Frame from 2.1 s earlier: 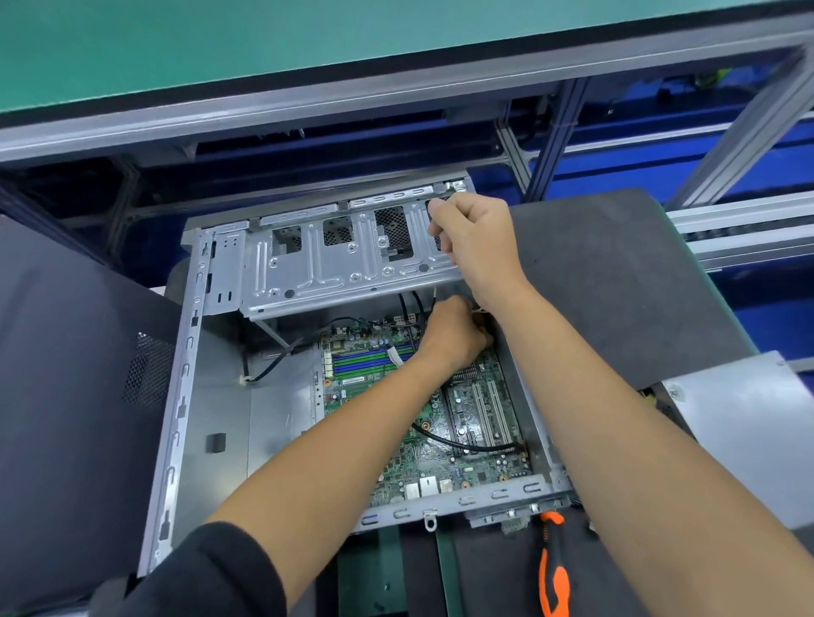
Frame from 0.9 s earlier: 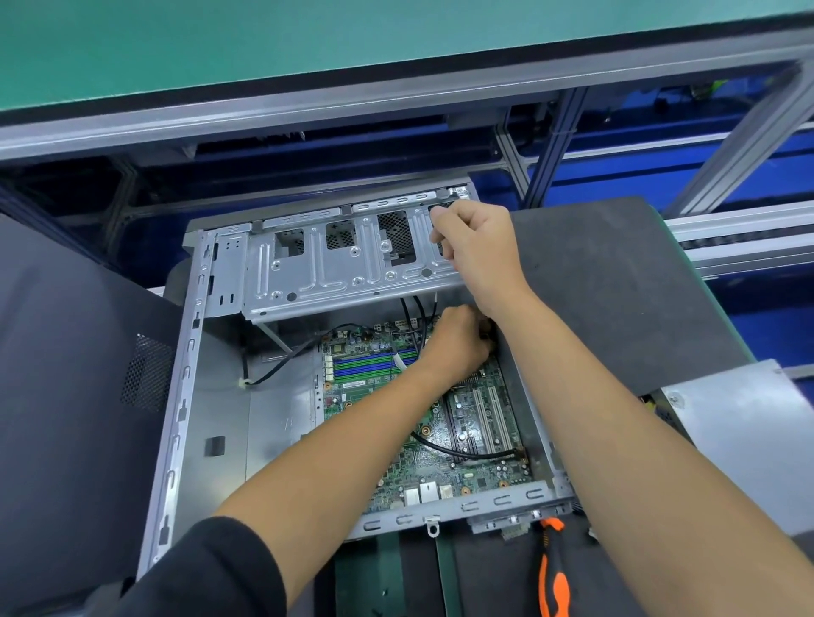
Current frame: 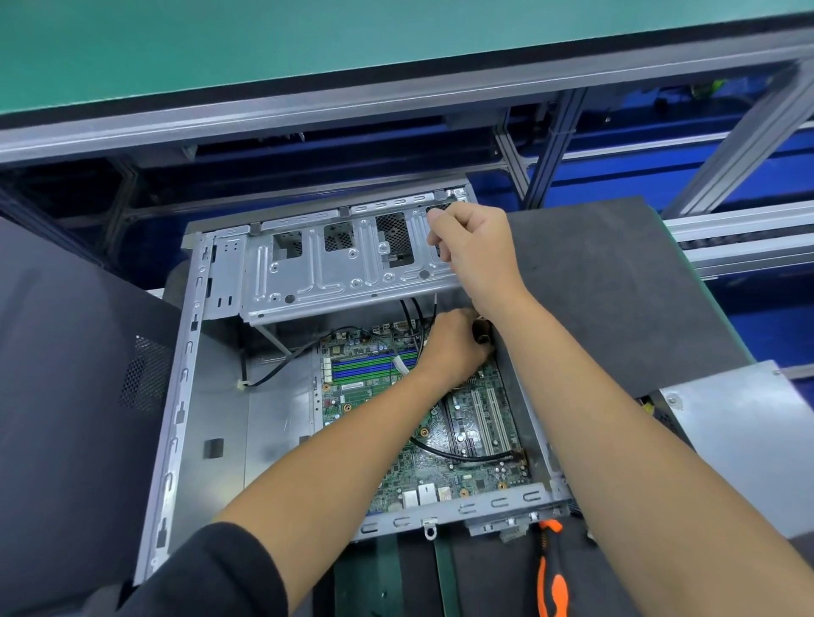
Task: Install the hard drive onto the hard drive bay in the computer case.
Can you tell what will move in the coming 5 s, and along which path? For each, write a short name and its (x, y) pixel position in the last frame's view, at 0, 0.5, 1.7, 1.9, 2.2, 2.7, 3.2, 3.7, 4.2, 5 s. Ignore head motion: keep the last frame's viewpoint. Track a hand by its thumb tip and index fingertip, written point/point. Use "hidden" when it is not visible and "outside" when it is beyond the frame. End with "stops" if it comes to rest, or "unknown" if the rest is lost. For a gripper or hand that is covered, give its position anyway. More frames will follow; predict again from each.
left hand: (481, 343)/(481, 334) (483, 342)/(482, 328) (385, 367)/(368, 326) (384, 367)/(364, 324) (389, 377)/(369, 336) (389, 363)/(376, 345) (366, 355)/(378, 346) (377, 374)/(379, 339) (379, 389)/(379, 339) (376, 384)/(382, 340)
right hand: (435, 209)/(432, 245) (434, 212)/(436, 247) (422, 460)/(434, 450) (427, 465)/(440, 455) (444, 452)/(451, 455) (420, 472)/(437, 453) (442, 491)/(451, 477) (451, 484)/(466, 475) (454, 488)/(457, 492) (381, 449)/(413, 449)

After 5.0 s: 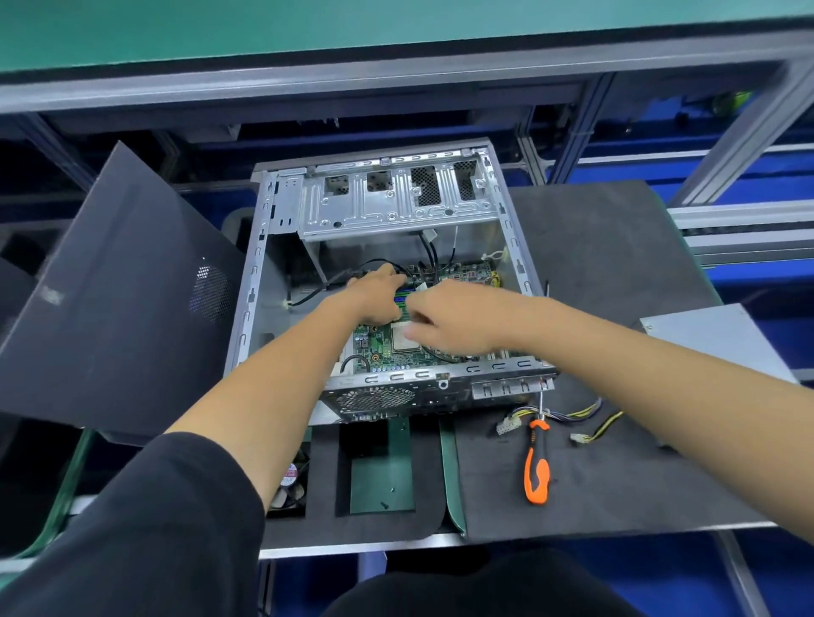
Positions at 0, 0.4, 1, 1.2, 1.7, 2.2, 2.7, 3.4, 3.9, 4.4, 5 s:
long black cable: (424, 341) (424, 341) (424, 341) (424, 341) (424, 341) (426, 349) (478, 310) (435, 349) (478, 332) stops
black cable with white tie: (323, 288) (323, 288) (323, 288) (323, 288) (323, 288) (323, 288) (323, 288) (316, 290) (310, 290) (301, 286) (348, 304)
left hand: (399, 308)/(406, 276) (397, 306)/(405, 274) (409, 304)/(407, 276) (404, 305)/(406, 277) (398, 294)/(408, 287) (382, 282)/(396, 278) (385, 283)/(397, 282) (403, 277)/(402, 280) (387, 275)/(362, 285) (398, 271)/(393, 265) (345, 261)/(351, 271)
right hand: (407, 324)/(432, 328) (433, 473)/(457, 466) (462, 413)/(495, 422) (461, 416)/(487, 416) (411, 414)/(433, 416) (412, 281)/(438, 293) (403, 237)/(411, 255) (424, 295)/(426, 299) (453, 280)/(454, 266) (459, 280)/(454, 268) (460, 282)/(454, 271)

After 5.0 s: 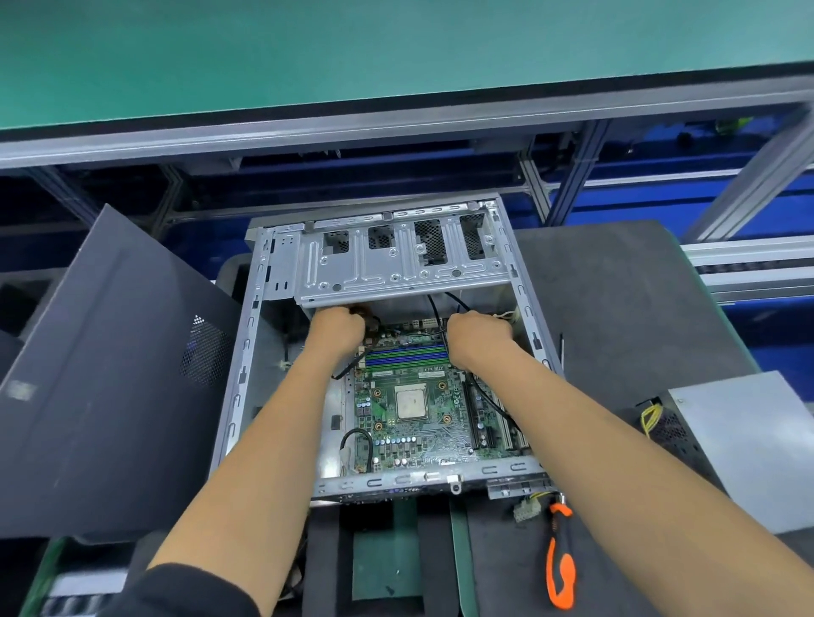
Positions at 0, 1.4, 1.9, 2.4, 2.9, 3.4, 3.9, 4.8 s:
long black cable: (488, 398) (443, 423) stops
black cable with white tie: (350, 365) (327, 333) stops
left hand: (346, 321)/(352, 333) (475, 306)/(468, 315) (488, 309)/(486, 310) (478, 311)/(487, 315) (486, 316)/(489, 317) (479, 316)/(484, 321) (489, 314)/(486, 316) (480, 315)/(476, 317)
right hand: (470, 345)/(462, 330) (524, 237)/(516, 246) (503, 235)/(498, 245) stops

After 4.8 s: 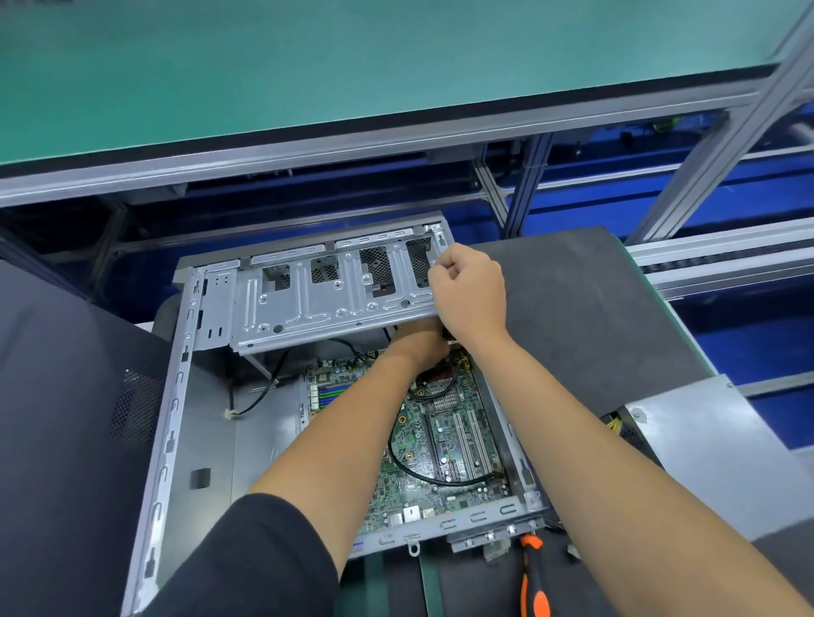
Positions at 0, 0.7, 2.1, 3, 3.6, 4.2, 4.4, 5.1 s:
black cable with white tie: (273, 375) (268, 383) (340, 368) (331, 355) (323, 372) (323, 372) (324, 372) (344, 368)
left hand: (436, 340)/(433, 341) (346, 360)/(345, 367) (327, 376)/(331, 385) (296, 355)/(295, 348) (311, 372)/(293, 350) (308, 374)/(298, 359) (303, 375)/(298, 364) (324, 364)/(324, 364)
right hand: (443, 267)/(442, 281) (431, 280)/(422, 288) stops

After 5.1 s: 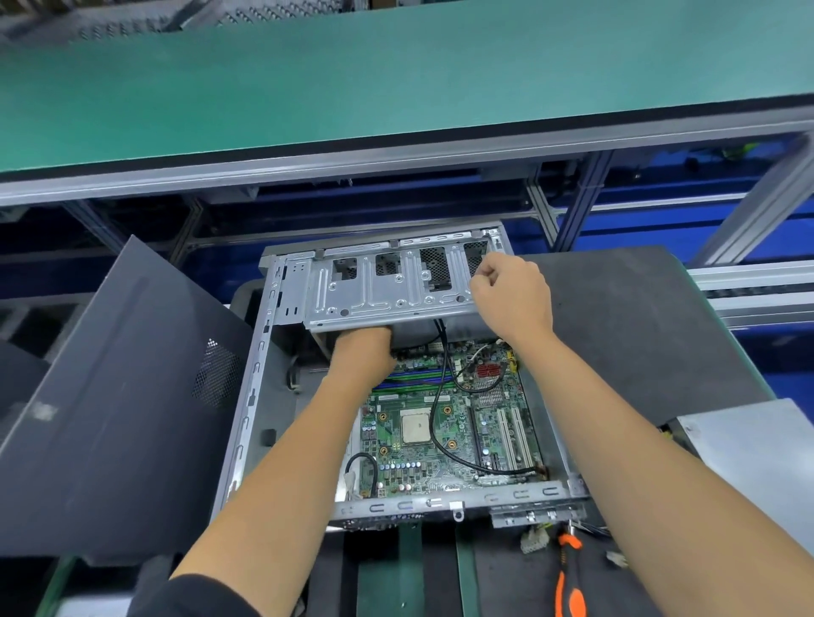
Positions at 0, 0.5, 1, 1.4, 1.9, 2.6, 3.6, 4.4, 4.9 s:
black cable with white tie: (404, 349) (314, 358) stops
left hand: (380, 350)/(379, 350) (434, 376)/(409, 381) (423, 362)/(399, 394) (486, 398)/(482, 373) (473, 387)/(468, 381) (471, 367)/(459, 338) (397, 380)/(390, 374) (371, 410)/(365, 416) (362, 375)/(365, 365)

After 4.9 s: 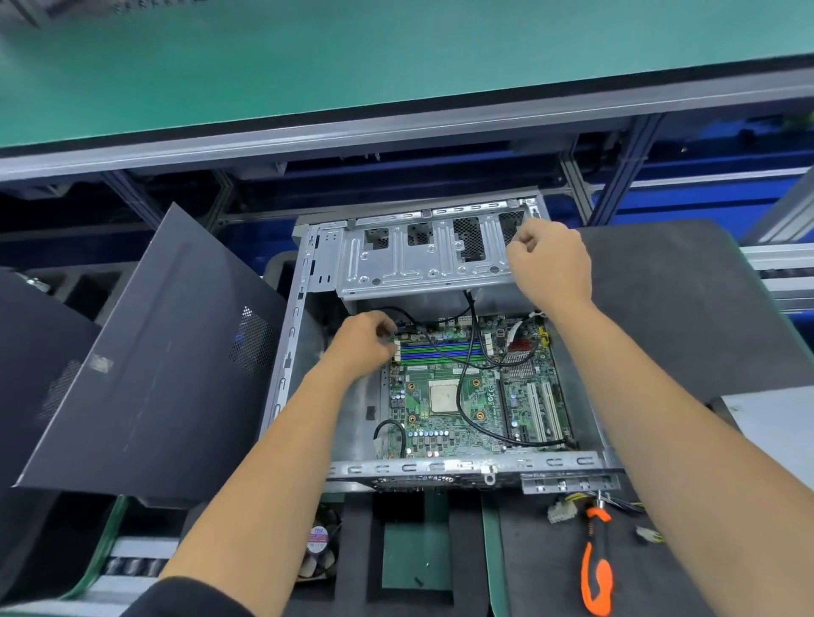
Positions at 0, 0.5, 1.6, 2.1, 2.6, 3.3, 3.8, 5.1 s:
left hand: (392, 345)/(395, 335) (404, 354)/(405, 328) (422, 331)/(419, 340) (611, 294)/(595, 319) outside (712, 388)/(720, 383) (457, 327)/(473, 320) (348, 283)/(359, 277)
right hand: (525, 246)/(513, 252) (523, 244)/(514, 251) (522, 247)/(511, 255) (643, 272)/(615, 275) outside (748, 391)/(729, 401) (516, 324)/(499, 335) (401, 281)/(392, 299)

